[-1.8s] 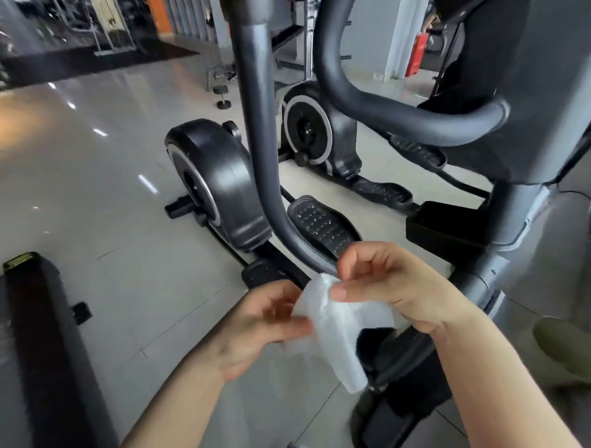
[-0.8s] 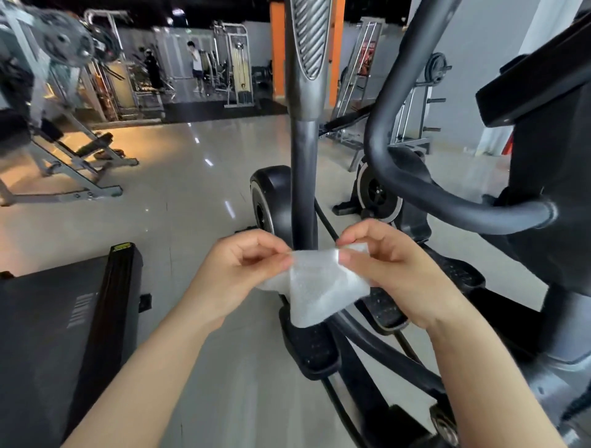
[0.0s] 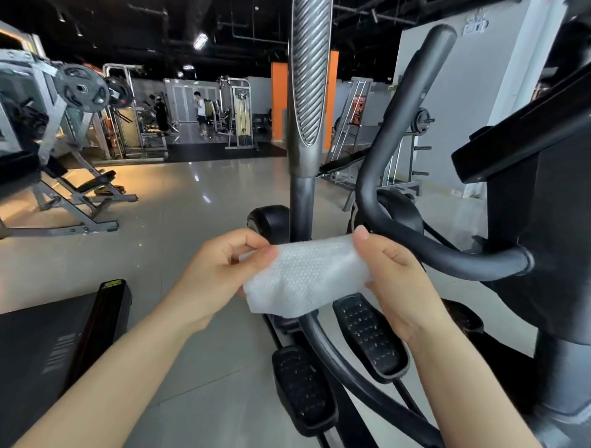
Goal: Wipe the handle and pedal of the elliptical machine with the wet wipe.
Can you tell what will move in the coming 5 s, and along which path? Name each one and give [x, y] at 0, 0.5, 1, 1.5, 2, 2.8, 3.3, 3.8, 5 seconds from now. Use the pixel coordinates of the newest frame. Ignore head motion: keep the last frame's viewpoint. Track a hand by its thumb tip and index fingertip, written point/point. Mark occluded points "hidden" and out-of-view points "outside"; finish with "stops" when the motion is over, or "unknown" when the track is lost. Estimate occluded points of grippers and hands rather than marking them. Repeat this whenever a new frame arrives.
white wet wipe: [305, 275] [321, 255] [313, 191] outside hidden outside outside [296, 167] [307, 172]
left hand: [274, 247]/[273, 257] [297, 282]/[296, 242] [302, 157]/[316, 169] outside outside outside outside [234, 31]/[284, 56] [264, 37]/[267, 24]
right hand: [354, 221]/[342, 268] [332, 224]/[336, 225] [297, 216]/[313, 176] outside outside outside outside [320, 185]/[290, 173] [326, 190]/[305, 175]

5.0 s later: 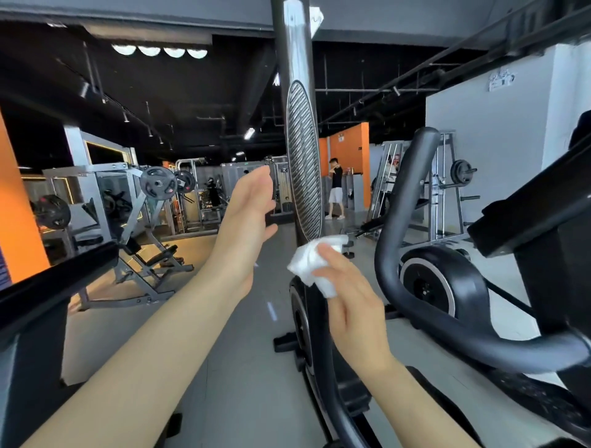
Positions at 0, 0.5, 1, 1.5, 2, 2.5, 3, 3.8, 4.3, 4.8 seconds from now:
white wet wipe: [315, 263] [311, 176] outside outside outside [317, 146] [319, 176] [316, 269] [307, 258] [333, 387]
left hand: [265, 173]/[271, 159] [295, 87]/[280, 57] outside outside outside outside [291, 68]/[290, 71] [298, 244]/[307, 237] [268, 276]/[291, 263] [287, 342]/[305, 332]
right hand: [334, 278]/[314, 266] [316, 189]/[307, 163] outside outside outside [322, 157]/[310, 137] [332, 205]/[315, 153] [336, 307]/[312, 281] [294, 297]/[300, 273] [342, 404]/[328, 387]

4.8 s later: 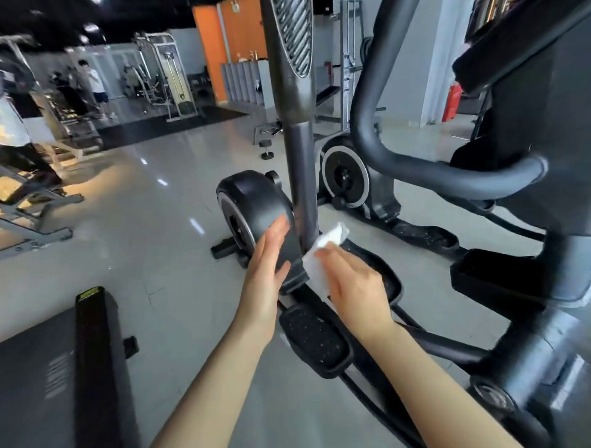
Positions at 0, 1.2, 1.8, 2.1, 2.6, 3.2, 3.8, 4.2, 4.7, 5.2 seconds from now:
white wet wipe: [322, 259] [323, 295] [451, 365] [452, 363] [476, 367] [482, 375] [508, 311] [514, 170] [521, 153] [418, 167]
left hand: [281, 221]/[293, 209] [300, 285]/[297, 260] [358, 332]/[347, 290] [386, 342]/[381, 306] [391, 343]/[383, 302] [393, 341]/[383, 301] [396, 340]/[390, 321] [356, 183]/[355, 159] [353, 183]/[357, 148] [351, 182]/[354, 149]
right hand: [332, 271]/[319, 260] [327, 294]/[334, 273] [461, 365]/[436, 346] [458, 355]/[446, 351] [483, 356]/[476, 357] [489, 376]/[470, 363] [530, 302]/[511, 286] [529, 173]/[499, 174] [545, 143]/[523, 133] [432, 171]/[421, 158]

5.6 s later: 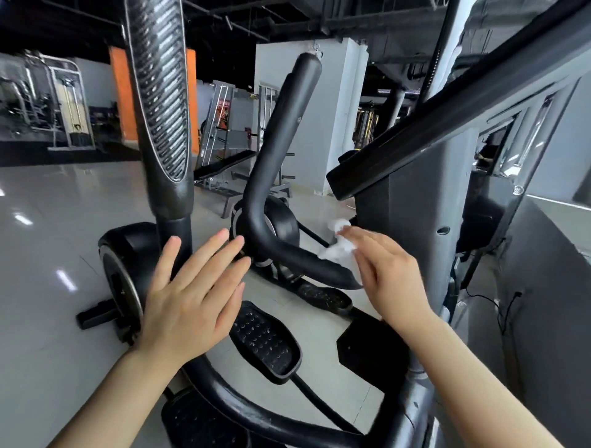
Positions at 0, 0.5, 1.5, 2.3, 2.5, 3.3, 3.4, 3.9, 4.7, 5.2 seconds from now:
white wet wipe: [340, 246] [266, 146] [281, 146] [268, 149] [252, 210] [261, 207] [260, 221] [341, 263] [327, 272] [228, 201]
left hand: [233, 266]/[237, 247] [210, 209]/[221, 175] [212, 208]/[220, 180] [215, 211]/[219, 183] [216, 213]/[220, 185] [218, 211]/[218, 186] [218, 213]/[220, 184] [218, 214]/[218, 193] [215, 213]/[216, 191] [214, 214]/[220, 194]
right hand: [359, 246]/[343, 232] [270, 162]/[257, 161] [282, 174]/[290, 128] [280, 191]/[261, 153] [263, 255]/[239, 228] [256, 234]/[261, 210] [264, 244]/[262, 225] [375, 285]/[351, 264] [354, 273]/[330, 269] [247, 207]/[238, 204]

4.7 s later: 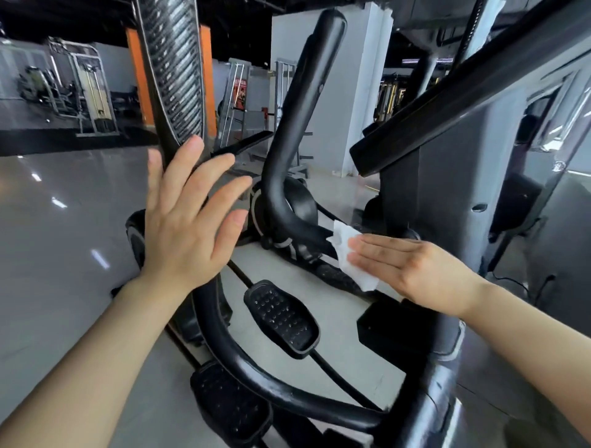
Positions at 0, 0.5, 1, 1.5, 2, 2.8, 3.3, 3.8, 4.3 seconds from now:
white wet wipe: [351, 253] [248, 180] [359, 268] [326, 252] [402, 250] [160, 102] [182, 123] [185, 238] [187, 279]
left hand: [235, 191]/[236, 168] [234, 192]/[240, 172] [235, 192]/[238, 172] [235, 190]/[232, 170] [281, 251]/[273, 229] [91, 236]/[107, 208] [112, 216]/[132, 182] [106, 175]/[126, 156] [112, 255]/[146, 236]
right hand: [380, 254]/[353, 250] [267, 187]/[258, 183] [382, 287]/[371, 291] [336, 273]/[332, 274] [421, 251]/[401, 238] [187, 127]/[154, 103] [211, 152]/[174, 136] [206, 255]/[182, 252] [206, 292]/[182, 292]

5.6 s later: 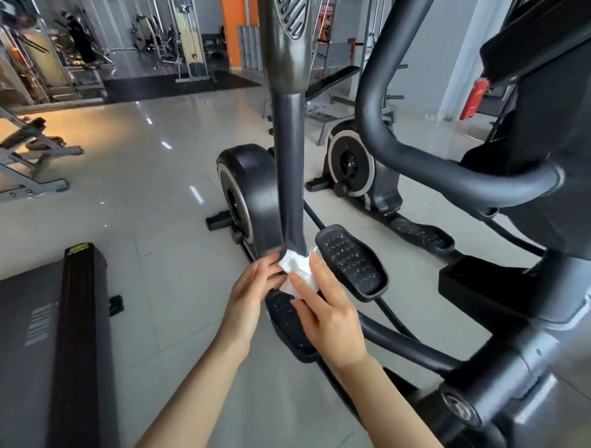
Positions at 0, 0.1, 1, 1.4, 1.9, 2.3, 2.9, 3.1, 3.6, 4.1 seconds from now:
white wet wipe: [298, 271] [292, 256] [356, 322] [413, 342] [444, 359] [467, 367] [488, 360] [438, 433] [447, 396] [441, 356]
left hand: [267, 262]/[286, 251] [261, 261]/[283, 255] [305, 305]/[310, 282] [308, 305]/[311, 280] [326, 326]/[326, 309] [411, 374]/[417, 362] [419, 378]/[419, 361] [433, 387]/[436, 368] [405, 342]/[407, 330] [397, 298]/[402, 286]
right hand: [296, 292]/[292, 272] [292, 275]/[289, 253] [383, 343]/[355, 314] [439, 360]/[406, 333] [455, 385]/[445, 355] [463, 376]/[454, 365] [496, 367]/[484, 361] [442, 415]/[428, 414] [453, 400]/[441, 400] [470, 374]/[444, 364]

